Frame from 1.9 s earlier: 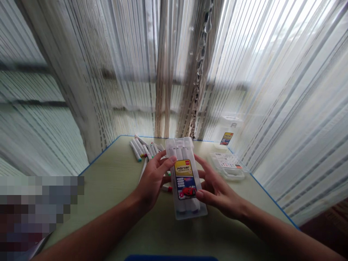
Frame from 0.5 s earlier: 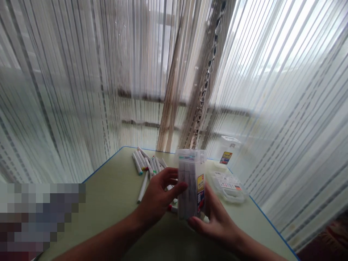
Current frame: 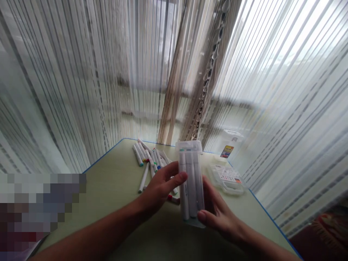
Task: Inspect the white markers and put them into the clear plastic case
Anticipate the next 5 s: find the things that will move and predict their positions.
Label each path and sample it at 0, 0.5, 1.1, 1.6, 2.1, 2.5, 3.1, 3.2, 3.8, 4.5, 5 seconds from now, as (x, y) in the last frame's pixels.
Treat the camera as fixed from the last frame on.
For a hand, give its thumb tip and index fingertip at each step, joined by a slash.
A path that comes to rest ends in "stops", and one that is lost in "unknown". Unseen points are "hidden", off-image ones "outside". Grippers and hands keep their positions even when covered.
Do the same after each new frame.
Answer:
tall clear plastic marker case: (191, 183) (193, 184) (193, 181) (195, 185) (187, 187) (190, 183) (192, 184) (192, 185) (188, 190) (194, 193) (190, 196)
left hand: (189, 173)/(195, 165) (192, 181)/(188, 162) (192, 185)/(185, 165) (191, 178)/(189, 170) (191, 179)/(185, 168) (186, 173)/(189, 167) (183, 166)/(187, 163) (184, 168)/(192, 164) (188, 173)/(190, 171) (194, 183)/(192, 174) (195, 191)/(193, 172)
right hand: (202, 214)/(190, 172) (194, 208)/(189, 173) (193, 212)/(189, 170) (204, 218)/(187, 177) (200, 207)/(183, 185) (203, 197)/(188, 179) (200, 191)/(188, 177) (201, 192)/(188, 180) (198, 193)/(184, 181) (206, 206)/(188, 182) (203, 205)/(183, 188)

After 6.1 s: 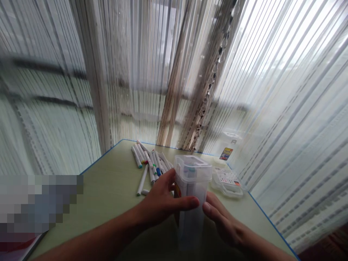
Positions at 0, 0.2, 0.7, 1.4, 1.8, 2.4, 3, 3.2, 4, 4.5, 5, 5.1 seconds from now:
right hand: (204, 204)/(182, 191) (203, 206)/(181, 193) (202, 210)/(180, 195) (200, 212)/(185, 212) (200, 210)/(180, 204) (200, 211)/(180, 203) (200, 210)/(180, 204) (200, 211)/(182, 208) (199, 211)/(183, 210) (199, 211)/(182, 207) (199, 211)/(186, 213) (199, 211)/(186, 213)

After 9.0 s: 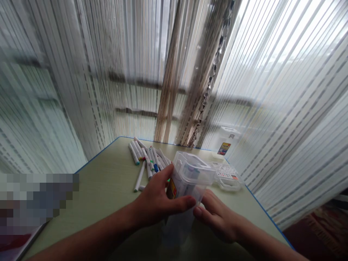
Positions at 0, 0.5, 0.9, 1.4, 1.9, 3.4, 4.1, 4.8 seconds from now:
tall clear plastic marker case: (186, 198) (186, 198) (186, 198) (188, 197) (187, 197) (195, 193) (188, 184) (189, 202)
left hand: (196, 203)/(192, 174) (195, 204)/(192, 175) (195, 204)/(192, 175) (197, 204)/(190, 179) (197, 208)/(190, 179) (203, 224)/(195, 188) (196, 205)/(185, 168) (191, 181)/(179, 156)
right hand: (194, 212)/(184, 211) (193, 212)/(183, 210) (194, 212)/(182, 211) (192, 214)/(176, 204) (192, 214)/(177, 206) (189, 235)/(174, 203) (188, 215)/(186, 202) (199, 194)/(201, 160)

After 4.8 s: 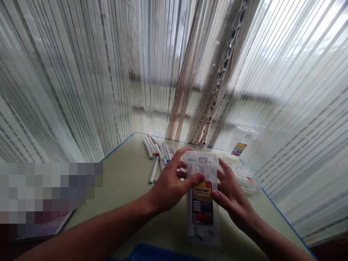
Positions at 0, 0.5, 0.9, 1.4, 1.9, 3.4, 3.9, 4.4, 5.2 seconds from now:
tall clear plastic marker case: (202, 197) (204, 204) (206, 205) (212, 195) (220, 184) (249, 175) (235, 191) (232, 165) (235, 181)
left hand: (206, 177)/(193, 153) (208, 182)/(198, 161) (208, 181)/(195, 155) (204, 178)/(194, 162) (214, 216)/(203, 159) (235, 180)/(222, 169) (254, 202)/(233, 184) (221, 162)/(217, 163) (236, 170)/(228, 170)
right hand: (212, 191)/(215, 159) (214, 189)/(210, 162) (214, 187)/(212, 161) (219, 168)/(207, 159) (230, 200)/(235, 168) unknown

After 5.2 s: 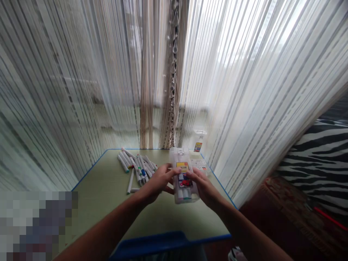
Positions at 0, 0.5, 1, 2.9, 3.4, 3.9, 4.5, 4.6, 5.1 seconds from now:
tall clear plastic marker case: (183, 175) (180, 160) (186, 147) (188, 140) (187, 139) stops
left hand: (183, 168)/(183, 168) (175, 148)/(179, 157) (185, 140)/(183, 145) unknown

